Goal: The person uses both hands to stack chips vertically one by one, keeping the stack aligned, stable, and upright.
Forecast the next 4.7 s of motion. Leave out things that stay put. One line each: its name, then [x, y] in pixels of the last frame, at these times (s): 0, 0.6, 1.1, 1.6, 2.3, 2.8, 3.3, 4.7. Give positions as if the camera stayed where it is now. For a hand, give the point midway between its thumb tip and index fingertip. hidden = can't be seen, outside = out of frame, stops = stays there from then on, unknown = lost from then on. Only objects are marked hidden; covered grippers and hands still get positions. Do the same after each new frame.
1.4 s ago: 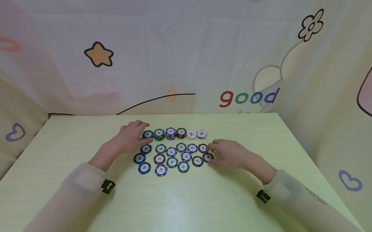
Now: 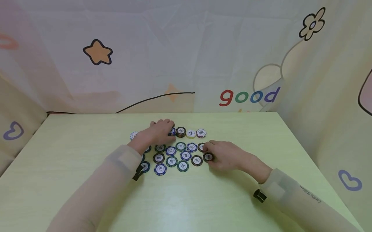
brown poker chip: [209, 157] [202, 149] [193, 138] [188, 133] [184, 131] stops
right hand: [206, 155] [202, 148] [193, 138] [188, 133] [184, 132] [186, 132] [185, 132] [203, 147]

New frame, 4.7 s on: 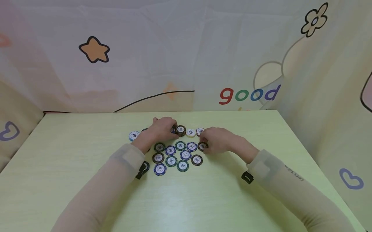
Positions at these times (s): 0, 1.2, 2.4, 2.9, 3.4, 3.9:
brown poker chip: [203, 146] [186, 130] [181, 129] stops
right hand: [203, 146] [188, 130] [185, 130] [184, 131] [191, 139] [196, 154]

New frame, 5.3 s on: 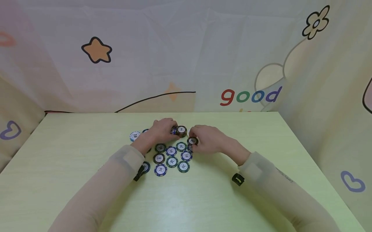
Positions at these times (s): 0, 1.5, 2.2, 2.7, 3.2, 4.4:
brown poker chip: [192, 141] [183, 129] stops
left hand: [180, 132] [180, 132] [180, 132] [179, 132] [179, 132] [171, 132]
right hand: [193, 141] [184, 130] [184, 131] [183, 131] [187, 134] [193, 147]

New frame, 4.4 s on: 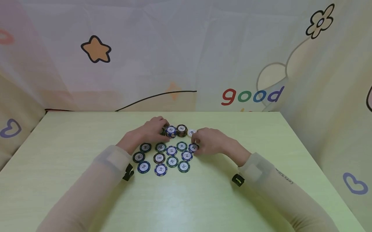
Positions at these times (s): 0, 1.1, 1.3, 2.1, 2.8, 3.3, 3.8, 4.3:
purple poker chip: [194, 148] [193, 146] [190, 143] [174, 134] [171, 132] stops
right hand: [194, 147] [193, 145] [190, 143] [176, 134] [175, 132] [176, 132] [175, 130] [181, 140]

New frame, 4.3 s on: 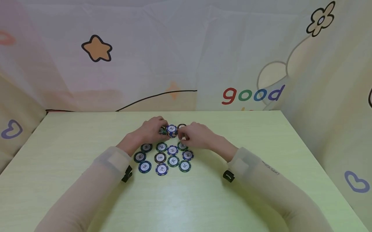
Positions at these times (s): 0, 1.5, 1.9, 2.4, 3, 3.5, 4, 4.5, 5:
purple poker chip: [188, 155] [193, 153] [191, 151] [181, 142] [175, 136] [173, 132] [172, 131] stops
right hand: [182, 140] [194, 151] [192, 149] [184, 142] [177, 135] [176, 132] stops

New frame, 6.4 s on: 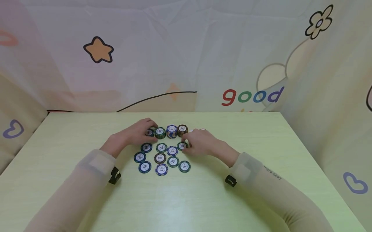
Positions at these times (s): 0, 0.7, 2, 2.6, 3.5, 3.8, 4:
green poker chip: [183, 146] [182, 145] [161, 134] [160, 132] stops
right hand: [184, 145] [183, 144] [165, 136] [165, 134] [167, 134] [177, 147] [182, 153]

